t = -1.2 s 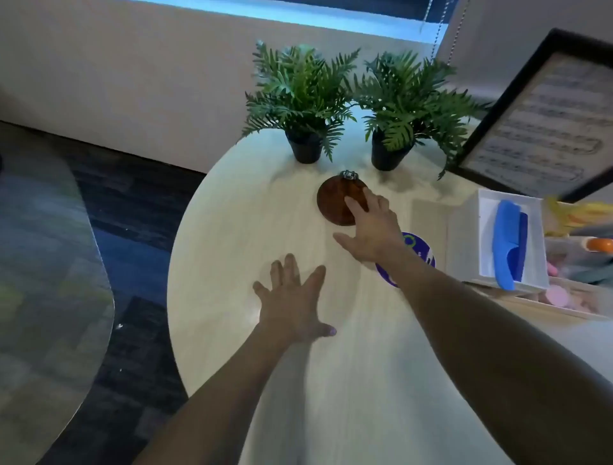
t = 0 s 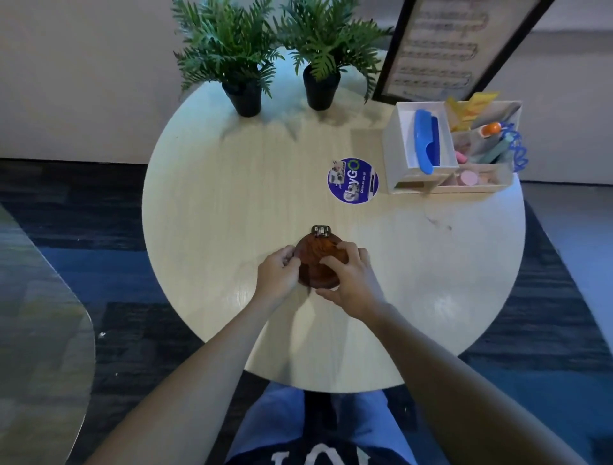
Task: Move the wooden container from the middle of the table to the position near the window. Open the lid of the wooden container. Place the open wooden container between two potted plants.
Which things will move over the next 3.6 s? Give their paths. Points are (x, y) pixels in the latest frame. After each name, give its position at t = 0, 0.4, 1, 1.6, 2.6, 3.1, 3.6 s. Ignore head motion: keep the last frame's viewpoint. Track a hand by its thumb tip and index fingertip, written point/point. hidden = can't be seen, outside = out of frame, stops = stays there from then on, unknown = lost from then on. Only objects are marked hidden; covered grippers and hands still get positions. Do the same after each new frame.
round brown wooden container with hinged lid: (320, 260) (335, 257) (366, 98) (368, 51) (353, 153) (311, 198) (296, 160)
left hand: (298, 258)/(305, 263) (303, 251)/(319, 251) (327, 75)/(371, 74) (306, 6)/(350, 11) (301, 123)/(333, 127) (325, 207)/(280, 186) (306, 188)/(279, 162)
right hand: (318, 293)/(322, 264) (334, 293)/(337, 248) (367, 138)/(380, 62) outside outside/(376, 30) (324, 121)/(313, 133) (305, 102)/(299, 111)

